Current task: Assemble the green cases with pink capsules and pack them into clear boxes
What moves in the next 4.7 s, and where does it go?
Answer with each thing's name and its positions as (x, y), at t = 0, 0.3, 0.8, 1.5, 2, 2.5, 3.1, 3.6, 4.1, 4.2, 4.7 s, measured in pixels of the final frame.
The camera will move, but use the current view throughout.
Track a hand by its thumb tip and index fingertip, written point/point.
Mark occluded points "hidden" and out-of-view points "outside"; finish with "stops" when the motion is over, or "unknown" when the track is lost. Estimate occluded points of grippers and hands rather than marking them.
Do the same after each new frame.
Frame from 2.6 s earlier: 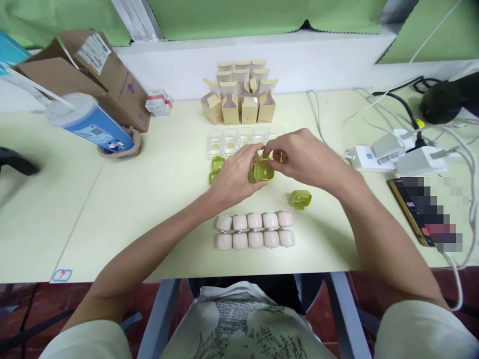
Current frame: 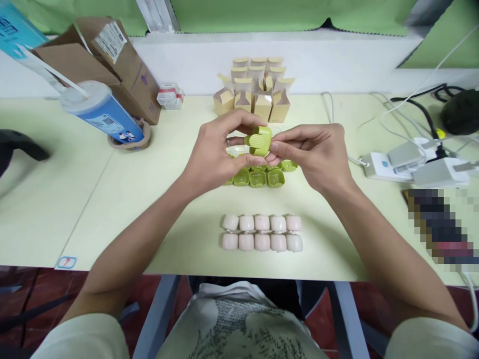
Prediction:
green plastic case: (260, 141) (258, 144) (262, 140) (269, 139) (267, 127) (255, 114) (249, 124) (263, 149) (299, 172) (298, 177) (292, 177)
left hand: (276, 157)/(266, 131) (274, 162)/(265, 132) (283, 162)/(272, 131) (283, 169)/(275, 125) (275, 142)/(269, 115) (265, 135)/(258, 103) (270, 142)/(256, 113) (276, 169)/(263, 121) (259, 168)/(264, 154) (248, 167)/(254, 160) (253, 168)/(261, 164)
right hand: (265, 144)/(272, 144) (263, 143)/(270, 144) (264, 141)/(276, 147) (277, 129)/(280, 130) (277, 116)/(267, 134) (265, 171)/(258, 175) (277, 175)/(266, 179) (313, 139)/(304, 141) (304, 159)/(299, 168) (310, 163)/(304, 172) (303, 164)/(296, 169)

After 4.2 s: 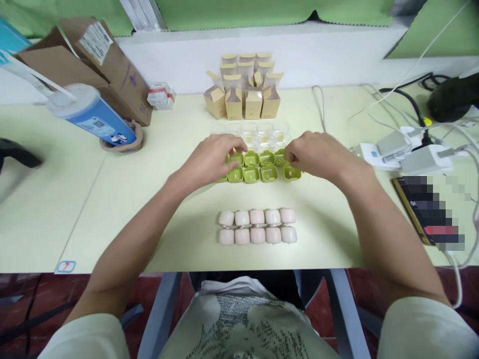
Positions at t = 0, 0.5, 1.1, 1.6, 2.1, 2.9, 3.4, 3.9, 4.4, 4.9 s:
group of pink capsules: (257, 226) (257, 226) (257, 226) (256, 227) (256, 221) (254, 206) (255, 204) stops
left hand: (241, 164)/(247, 157) (247, 165)/(254, 161) (250, 162)/(255, 163) (253, 268)/(251, 207) (248, 233)/(253, 208) (253, 228)/(253, 191) (238, 221)/(240, 212) (233, 213)/(239, 204) (233, 213)/(241, 202) (242, 214)/(246, 194)
right hand: (301, 158)/(297, 166) (295, 159)/(289, 164) (291, 158)/(282, 158) (255, 260)/(257, 208) (253, 236)/(257, 208) (251, 229)/(253, 192) (276, 222)/(275, 209) (278, 210)/(273, 200) (278, 213)/(271, 194) (265, 214)/(260, 191)

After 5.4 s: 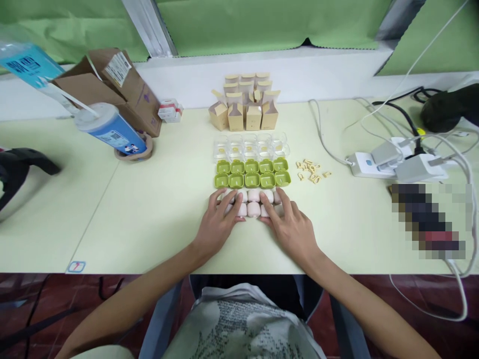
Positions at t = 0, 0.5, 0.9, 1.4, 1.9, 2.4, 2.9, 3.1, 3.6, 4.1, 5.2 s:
pile of small gold rings: (311, 172) (311, 172) (311, 172) (309, 170) (305, 171) (297, 177) (300, 185) (301, 189) (305, 198) (300, 199) (300, 198)
left hand: (240, 213)/(245, 193) (245, 224)/(244, 194) (214, 185)/(216, 178) (212, 181)/(213, 179) (212, 184)/(214, 182) (212, 184)/(214, 181) (213, 184)/(214, 181) (213, 184)/(214, 182) (212, 184)/(214, 180) (211, 185)/(215, 180) (213, 186)/(219, 183)
right hand: (262, 215)/(260, 191) (270, 221)/(274, 191) (319, 174)/(321, 168) (324, 172)/(321, 164) (314, 167)/(316, 156) (292, 178)/(287, 167) (294, 178)/(291, 166) (296, 187)/(289, 177) (306, 195)/(312, 170) (308, 196)/(314, 171) (325, 195)/(326, 194)

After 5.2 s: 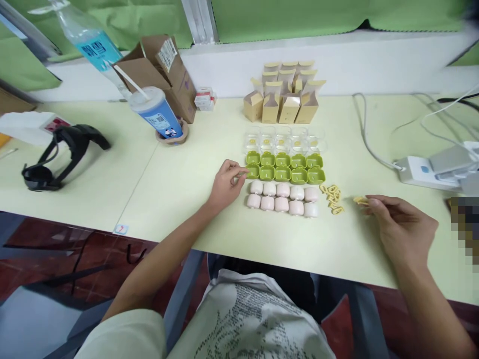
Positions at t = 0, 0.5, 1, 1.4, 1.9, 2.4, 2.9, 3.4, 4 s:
green plastic case: (253, 159) (253, 159) (253, 159) (253, 159) (253, 159) (253, 159) (248, 159) (238, 149) (296, 124)
small gold ring: (361, 200) (361, 200) (359, 201) (374, 200) (371, 187) (361, 146) (356, 150) (361, 143) (308, 115)
left hand: (243, 174)/(249, 172) (242, 174)/(249, 173) (241, 174)/(248, 174) (239, 173)/(247, 173) (238, 171)/(246, 170) (241, 156)/(246, 157) (240, 164)/(243, 164) (241, 159)/(236, 155) (297, 143)/(306, 103)
right hand: (366, 198)/(366, 198) (366, 199)/(366, 195) (363, 201)/(367, 201) (363, 200)/(370, 193) (365, 187)/(373, 177) (349, 144)/(357, 142) (345, 151)/(350, 145) (349, 143)/(359, 139) (311, 121)/(303, 123)

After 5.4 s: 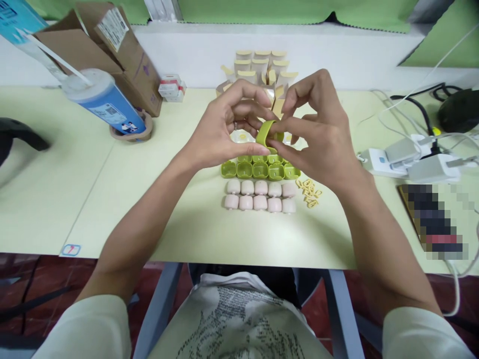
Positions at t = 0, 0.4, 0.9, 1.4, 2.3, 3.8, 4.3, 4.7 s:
green plastic case: (269, 135) (274, 126) (275, 129) (284, 113) (275, 117) (236, 140) (258, 145) (258, 136)
small gold ring: hidden (275, 124) (271, 117) (267, 111) (260, 114) hidden hidden hidden
left hand: (280, 154)/(267, 107) (284, 143)/(267, 99) (281, 144)/(266, 109) (276, 117)/(261, 104) (272, 113)/(255, 121) (251, 129)/(234, 130) (266, 132)/(257, 126) (263, 143)/(258, 125)
right hand: (265, 139)/(270, 139) (270, 133)/(270, 116) (260, 132)/(269, 120) (276, 119)/(280, 104) (266, 131)/(269, 102) (261, 146)/(264, 123) (255, 146)/(259, 133) (256, 143)/(260, 123)

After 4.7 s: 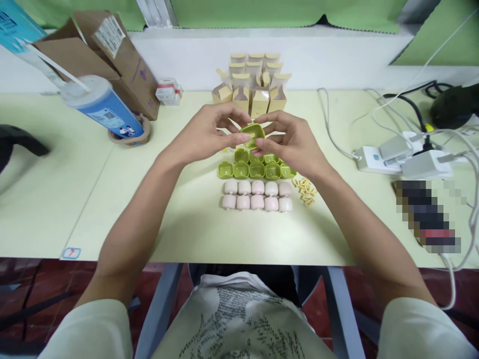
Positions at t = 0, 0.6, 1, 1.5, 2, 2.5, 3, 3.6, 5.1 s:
green plastic case: (252, 137) (222, 148) (225, 155) stops
left hand: (257, 144)/(252, 126) (224, 149)/(223, 145) (216, 151)/(221, 149) (220, 157)/(225, 153) (221, 156)/(224, 150) (217, 146)/(223, 152) (220, 146)/(224, 152) (222, 148)/(227, 148) (218, 130)/(220, 120)
right hand: (250, 143)/(254, 124) (255, 150)/(252, 144) (253, 151)/(250, 150) (255, 149)/(251, 149) (225, 186)/(226, 180) (221, 188)/(225, 186) (223, 180)/(226, 190) (223, 182)/(225, 189) (224, 182)/(223, 186)

